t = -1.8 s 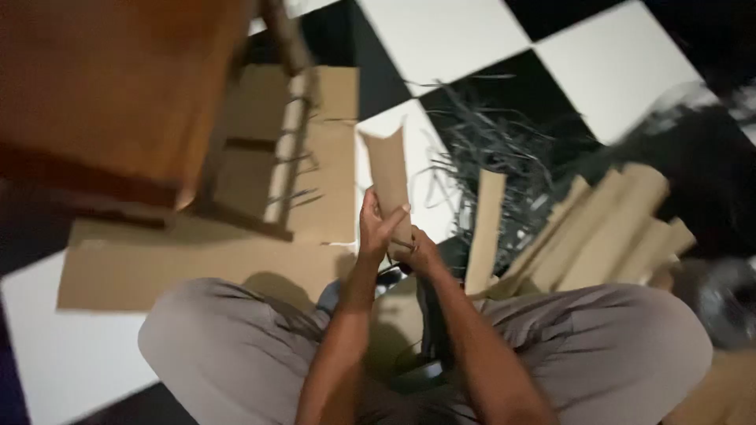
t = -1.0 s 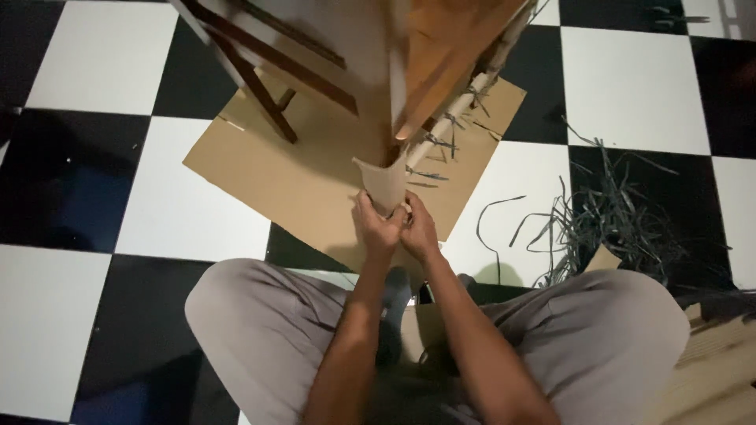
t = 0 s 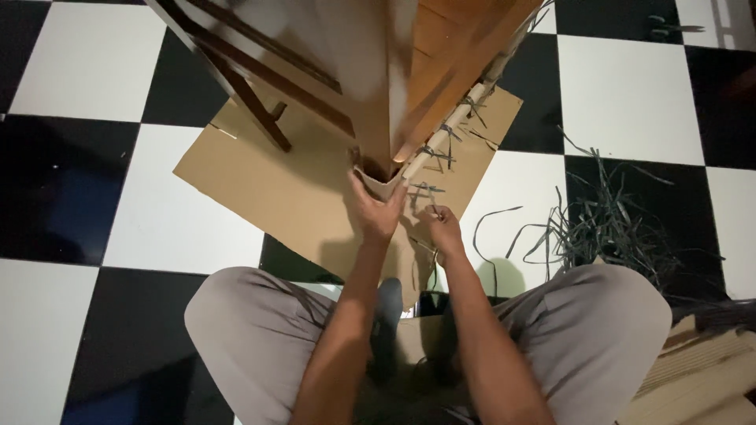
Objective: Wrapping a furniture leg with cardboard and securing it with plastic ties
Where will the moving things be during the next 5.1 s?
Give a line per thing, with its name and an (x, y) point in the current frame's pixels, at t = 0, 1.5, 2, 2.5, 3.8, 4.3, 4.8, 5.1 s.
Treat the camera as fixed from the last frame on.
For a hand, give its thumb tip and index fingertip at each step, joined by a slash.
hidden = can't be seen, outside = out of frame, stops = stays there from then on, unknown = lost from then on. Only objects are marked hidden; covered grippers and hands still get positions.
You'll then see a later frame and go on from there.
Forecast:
curved brown cardboard sleeve: (380, 191) (379, 184) (380, 179) (378, 175) stops
short black plastic tie: (433, 210) (403, 179) (373, 177) (377, 180) (384, 187) (382, 190) (387, 192) (377, 178)
left hand: (407, 185)/(351, 170) (364, 156)/(367, 156) (358, 168)/(355, 167) (364, 177)/(363, 177) (386, 195)/(382, 193) (378, 194)/(373, 182) (369, 180)/(378, 184) (364, 172)/(373, 173)
right hand: (423, 213)/(427, 209) (372, 180)/(385, 172) (375, 175)/(394, 166) (382, 177)/(398, 165) (386, 177)/(388, 181) (386, 180)/(390, 181) stops

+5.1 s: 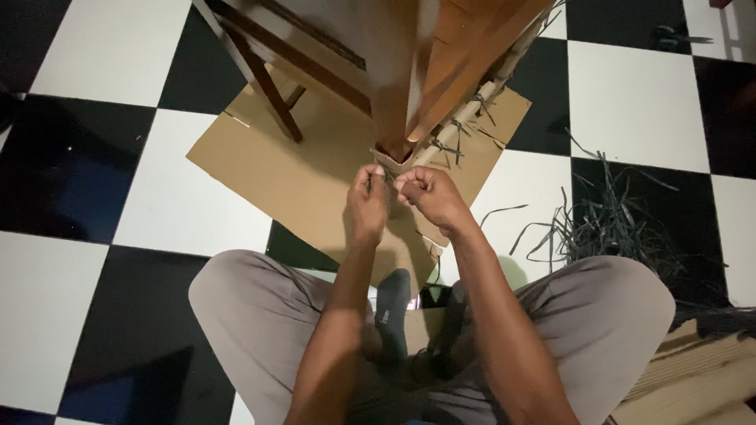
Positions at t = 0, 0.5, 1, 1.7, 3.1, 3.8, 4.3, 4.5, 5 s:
short black plastic tie: (389, 179) (400, 185) (403, 178) (403, 185) (397, 180) (394, 179) (396, 175) stops
left hand: (377, 173)/(385, 175) (394, 188)/(399, 194) (392, 183)/(396, 185) (392, 178)/(395, 180) (398, 182)/(399, 183) (362, 168)/(391, 173) (396, 191)/(393, 171) (400, 187)/(396, 180) (385, 176)/(383, 177)
right hand: (398, 187)/(397, 184) (409, 187)/(407, 185) (420, 198)/(411, 188) (419, 204)/(411, 201) (407, 187)/(403, 182) (405, 178)/(408, 170) (404, 182)/(399, 179) (406, 186)/(399, 180) (418, 174)/(420, 173)

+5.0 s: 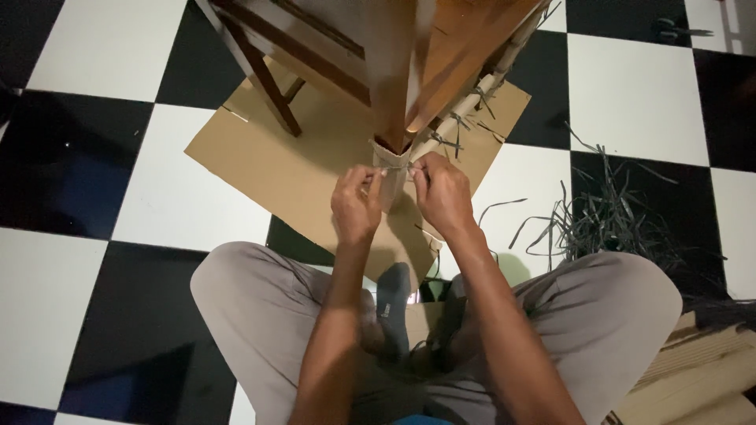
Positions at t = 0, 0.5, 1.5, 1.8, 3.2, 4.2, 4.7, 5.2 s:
left hand: (382, 174)/(380, 176) (373, 166)/(377, 170) (397, 185)/(397, 184) (391, 178)/(390, 174) (400, 188)/(400, 183) (386, 168)/(384, 166) (390, 170)/(384, 166) (398, 178)/(396, 175)
right hand: (415, 172)/(417, 171) (420, 165)/(423, 168) (401, 181)/(396, 173) (403, 181)/(399, 174) (407, 181)/(401, 171) (418, 181)/(425, 172) (404, 198)/(408, 190) (397, 197)/(397, 194)

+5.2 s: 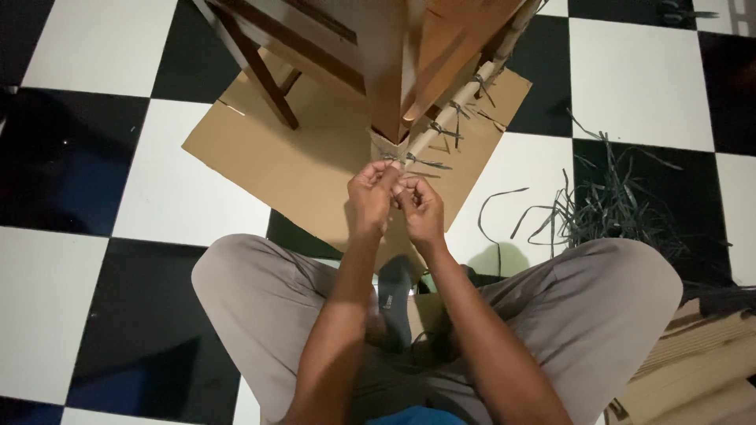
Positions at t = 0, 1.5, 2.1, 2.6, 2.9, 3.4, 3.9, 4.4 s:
curved black plastic tie: (480, 215) (480, 215) (460, 200) (434, 202) (414, 196) (420, 158) (399, 170) (367, 163)
left hand: (395, 168)/(393, 165) (434, 251)/(431, 250) (440, 241)/(438, 243) (417, 227)/(415, 237) (414, 239)/(413, 245) (367, 194)/(361, 188) (361, 163)/(366, 165) (365, 164)/(361, 162)
right hand: (395, 186)/(394, 184) (466, 249)/(472, 247) (452, 245)/(444, 250) (431, 224)/(429, 223) (414, 212)/(412, 215) (428, 169)/(426, 159) (405, 176)/(393, 171) (411, 182)/(400, 170)

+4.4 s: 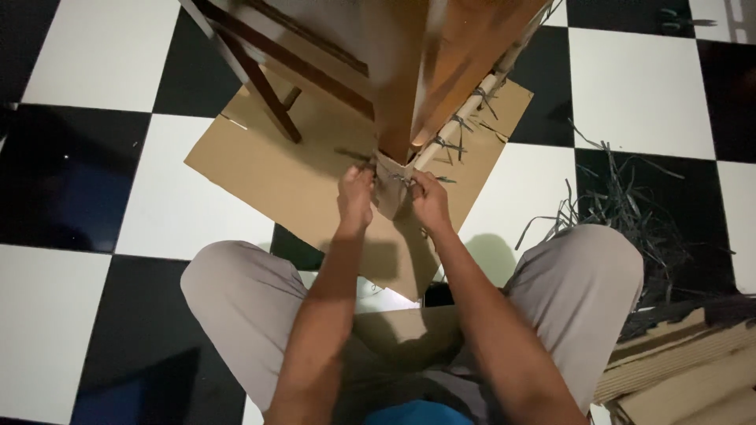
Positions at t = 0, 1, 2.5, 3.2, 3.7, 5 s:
curved black plastic tie: (372, 169) (393, 201) (394, 199) (383, 191) (383, 188) (392, 189)
left hand: (369, 170)/(364, 168) (382, 189)/(379, 193) (398, 211)/(401, 205) (381, 196)/(382, 178) (383, 199)/(375, 182) (363, 185)/(388, 188)
right hand: (415, 187)/(404, 176) (409, 198)/(403, 202) (395, 195)/(397, 192) (389, 198)/(378, 182) (391, 199)/(381, 185) (403, 197)/(400, 195)

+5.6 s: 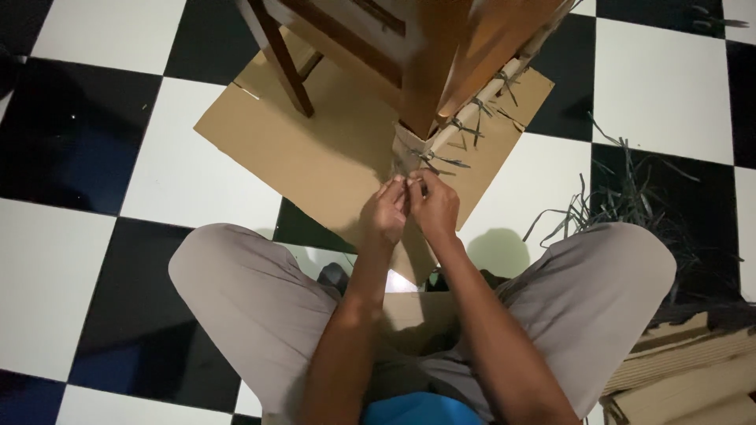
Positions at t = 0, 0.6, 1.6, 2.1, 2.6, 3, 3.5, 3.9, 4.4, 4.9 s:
left hand: (398, 176)/(401, 170) (402, 186)/(400, 185) (386, 177)/(385, 179) (411, 191)/(410, 187) (408, 193)/(412, 190) (408, 193)/(410, 186) (388, 170)/(400, 176) (403, 181)/(404, 180) (406, 179)/(409, 182) (407, 188)/(402, 177)
right hand: (413, 183)/(412, 178) (417, 187)/(412, 181) (434, 175)/(437, 173) (410, 202)/(408, 199) (413, 184)/(416, 181) (416, 183)/(413, 179) stops

